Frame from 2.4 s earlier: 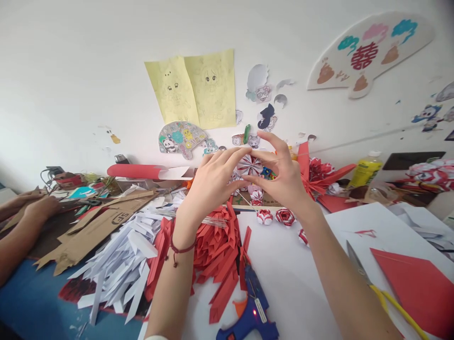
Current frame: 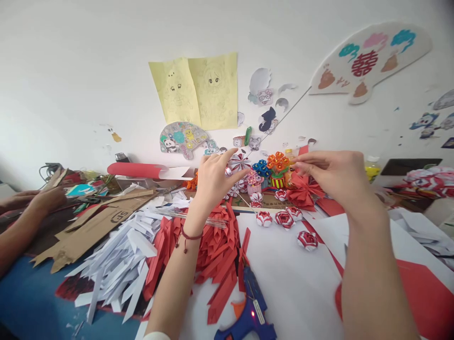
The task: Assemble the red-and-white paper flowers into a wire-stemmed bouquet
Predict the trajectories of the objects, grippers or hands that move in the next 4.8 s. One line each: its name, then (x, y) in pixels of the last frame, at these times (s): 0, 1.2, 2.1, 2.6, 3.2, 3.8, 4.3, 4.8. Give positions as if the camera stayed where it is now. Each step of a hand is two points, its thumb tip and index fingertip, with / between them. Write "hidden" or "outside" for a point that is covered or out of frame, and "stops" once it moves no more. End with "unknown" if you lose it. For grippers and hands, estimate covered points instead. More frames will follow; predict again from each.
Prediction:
red-and-white paper flower on a wire stem: (240, 163) (240, 164) (243, 164) (252, 170) (248, 166) (247, 166) (245, 167) (250, 173)
left hand: (248, 170)/(237, 150) (251, 170)/(239, 152) (256, 172)/(243, 152) (265, 184)/(253, 155) (263, 179)/(249, 155) (261, 176)/(247, 156) (258, 179)/(246, 155) (265, 186)/(252, 160)
right hand: (299, 166)/(295, 163) (294, 151)/(285, 157) (280, 154)/(280, 164) (274, 168)/(275, 168) (290, 154)/(300, 177) (277, 160)/(287, 168) unknown

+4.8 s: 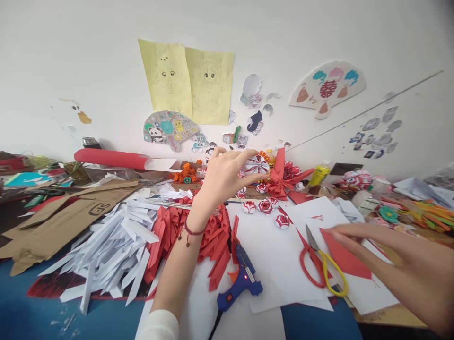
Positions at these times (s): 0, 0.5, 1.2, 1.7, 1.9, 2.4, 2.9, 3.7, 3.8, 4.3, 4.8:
red-and-white paper flower on a wire stem: (257, 166) (262, 165) (265, 169) (271, 176) (268, 175) (260, 166) (256, 165) (259, 167) (261, 168) (253, 163) (256, 165)
left hand: (269, 176)/(258, 155) (268, 171)/(263, 155) (276, 179)/(267, 156) (285, 194)/(272, 167) (282, 189)/(270, 165) (274, 177)/(263, 156) (270, 174)/(257, 154) (272, 176)/(261, 157) (273, 177)/(262, 157) (266, 172)/(254, 154) (267, 174)/(256, 156)
right hand: (321, 231)/(322, 230) (269, 179)/(270, 175) (279, 172)/(280, 172) (275, 162)/(278, 166) (274, 163)/(280, 168) (357, 165)/(360, 164) (418, 213)/(400, 218) (341, 153)/(336, 171) (367, 137)/(349, 159) (279, 173)/(277, 167) (301, 155)/(299, 137)

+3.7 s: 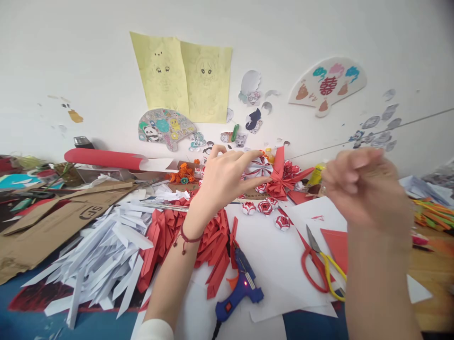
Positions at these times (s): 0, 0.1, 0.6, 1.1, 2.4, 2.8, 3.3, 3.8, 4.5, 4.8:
red-and-white paper flower on a wire stem: (259, 168) (261, 169) (253, 163) (255, 166) (250, 165) (252, 160) stops
left hand: (273, 178)/(260, 156) (274, 179)/(261, 156) (266, 172)/(254, 154) (268, 175)/(256, 155) (263, 172)/(251, 156) (264, 168)/(252, 151) stops
right hand: (351, 153)/(344, 172) (380, 135)/(358, 159) (281, 174)/(278, 167) (305, 155)/(302, 135) (328, 154)/(319, 134) (289, 172)/(286, 172) unknown

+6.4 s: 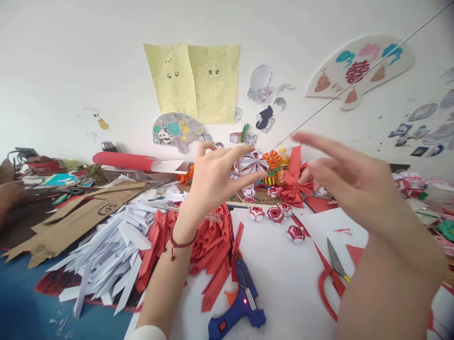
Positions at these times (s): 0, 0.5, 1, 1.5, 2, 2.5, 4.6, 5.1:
red-and-white paper flower on a wire stem: (253, 164) (252, 164) (253, 164) (255, 165) (257, 167) (257, 167) (252, 165) (234, 159)
left hand: (269, 177)/(254, 151) (267, 175)/(253, 152) (269, 178)/(255, 151) (270, 177)/(258, 152) (273, 179)/(260, 154) (273, 179)/(260, 154) (266, 174)/(253, 151) (248, 170)/(237, 143)
right hand: (313, 166)/(299, 148) (379, 158)/(329, 151) (282, 174)/(284, 175) (311, 156)/(300, 141) (309, 160)/(310, 152) (305, 166)/(323, 168) unknown

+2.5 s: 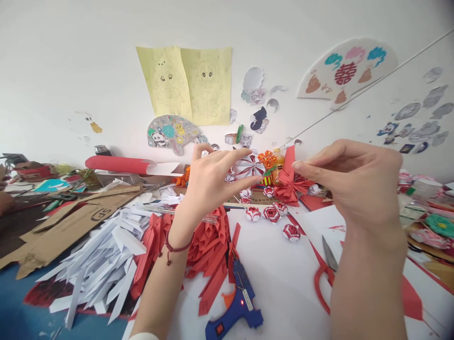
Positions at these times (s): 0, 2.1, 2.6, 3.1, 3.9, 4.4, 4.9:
red-and-white paper flower on a wire stem: (249, 168) (243, 167) (225, 161) (231, 163) (228, 151) (237, 134) (225, 140)
left hand: (264, 180)/(252, 155) (257, 175)/(244, 152) (238, 171)/(228, 145) (242, 172)/(233, 148) (235, 162)/(235, 137) (237, 155)/(232, 127) (221, 147)/(225, 125)

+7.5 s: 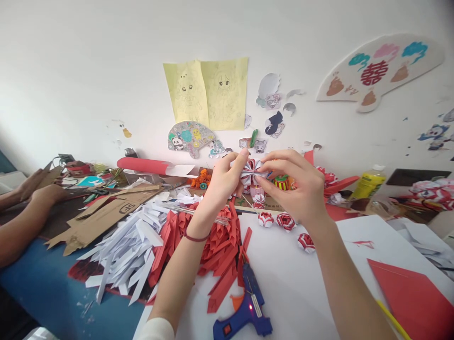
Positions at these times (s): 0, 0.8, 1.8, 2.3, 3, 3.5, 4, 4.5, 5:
right hand: (265, 175)/(260, 173) (258, 178)/(259, 160) (276, 174)/(255, 168) (279, 175)/(253, 168) (263, 179)/(253, 168) (263, 178)/(258, 173) (265, 180)/(259, 173) (268, 182)/(269, 178) (257, 179)/(264, 181)

